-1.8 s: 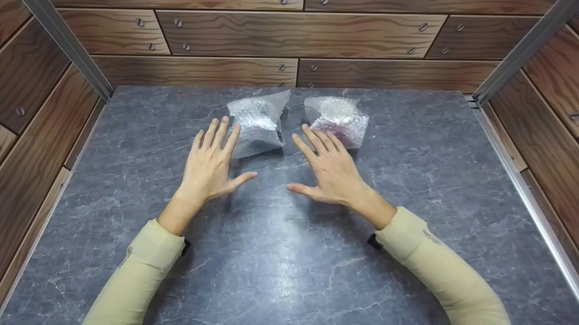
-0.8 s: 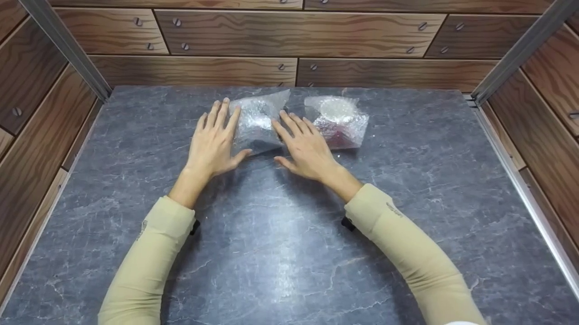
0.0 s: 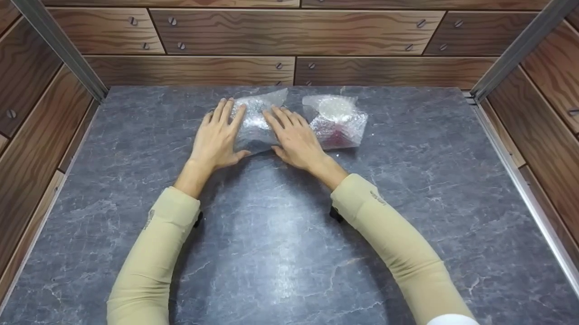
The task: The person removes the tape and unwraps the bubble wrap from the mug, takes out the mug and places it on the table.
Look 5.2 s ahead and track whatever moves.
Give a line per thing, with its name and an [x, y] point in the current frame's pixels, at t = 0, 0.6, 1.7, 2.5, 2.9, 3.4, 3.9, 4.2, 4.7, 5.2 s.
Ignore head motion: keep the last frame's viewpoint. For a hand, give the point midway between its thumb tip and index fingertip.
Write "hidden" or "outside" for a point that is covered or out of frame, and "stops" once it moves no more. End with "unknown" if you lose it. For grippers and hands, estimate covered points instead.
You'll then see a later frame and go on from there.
clear bubble wrap sheet: [255, 121] [255, 122] [256, 128] [260, 135] [262, 140] [264, 147] [267, 154] [270, 159] [273, 167] [275, 171]
dark mug: [255, 125] [255, 126] [256, 133] [259, 139] [261, 145] [263, 152] [266, 159] [269, 164] [271, 171] [273, 174]
left hand: [257, 135] [254, 136] [255, 143] [258, 152] [261, 157] [263, 165] [265, 172] [268, 178] [272, 186] [279, 190]
right hand: [278, 136] [280, 137] [282, 144] [287, 152] [289, 156] [292, 162] [296, 169] [299, 174] [304, 181] [306, 186]

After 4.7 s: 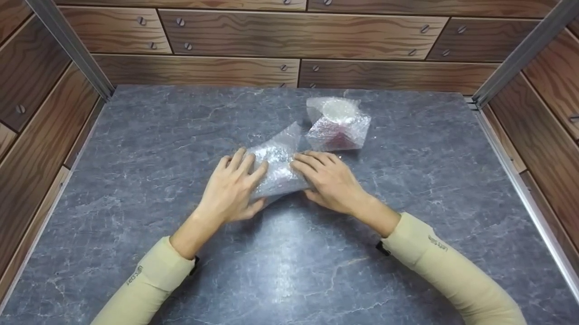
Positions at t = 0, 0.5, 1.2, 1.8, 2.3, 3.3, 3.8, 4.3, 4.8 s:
clear bubble wrap sheet: [277, 167] [278, 171] [278, 174] [280, 177] [287, 180] [295, 185] stops
dark mug: [275, 171] [277, 173] [277, 175] [280, 177] [285, 179] [293, 183] stops
left hand: [275, 186] [282, 190] [277, 181] [279, 186] [287, 192] [294, 198] stops
right hand: [306, 182] [308, 186] [307, 188] [308, 188] [317, 190] [330, 189] [330, 190] [328, 190] [324, 193]

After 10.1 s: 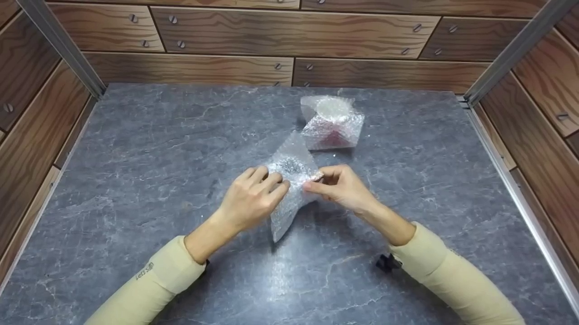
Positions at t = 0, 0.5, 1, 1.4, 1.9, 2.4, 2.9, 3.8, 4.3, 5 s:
clear bubble wrap sheet: [290, 182] [291, 182] [289, 182] [288, 180] [284, 178] [281, 174] [278, 173] [275, 170] stops
left hand: [291, 186] [288, 183] [283, 176] [278, 168] [272, 153] [262, 141] [259, 136] [247, 130] [243, 131] [250, 135]

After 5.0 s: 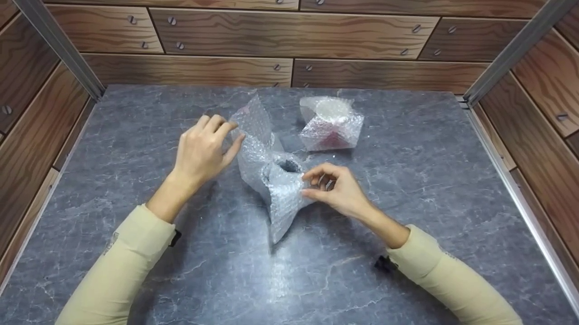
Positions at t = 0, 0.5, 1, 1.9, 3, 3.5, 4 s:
left hand: [249, 136] [263, 157] [269, 174] [277, 182] stops
right hand: [311, 191] [311, 191] [311, 190] [311, 187] [315, 189] [321, 195] [327, 202]

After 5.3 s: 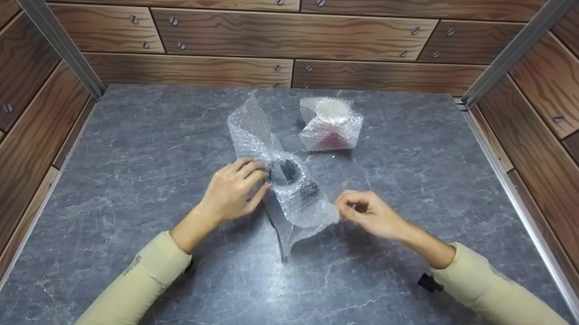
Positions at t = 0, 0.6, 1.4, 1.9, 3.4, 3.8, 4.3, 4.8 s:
right hand: [349, 218] [346, 225] [335, 239] [326, 238] [313, 221] [306, 209] [301, 199] [298, 199]

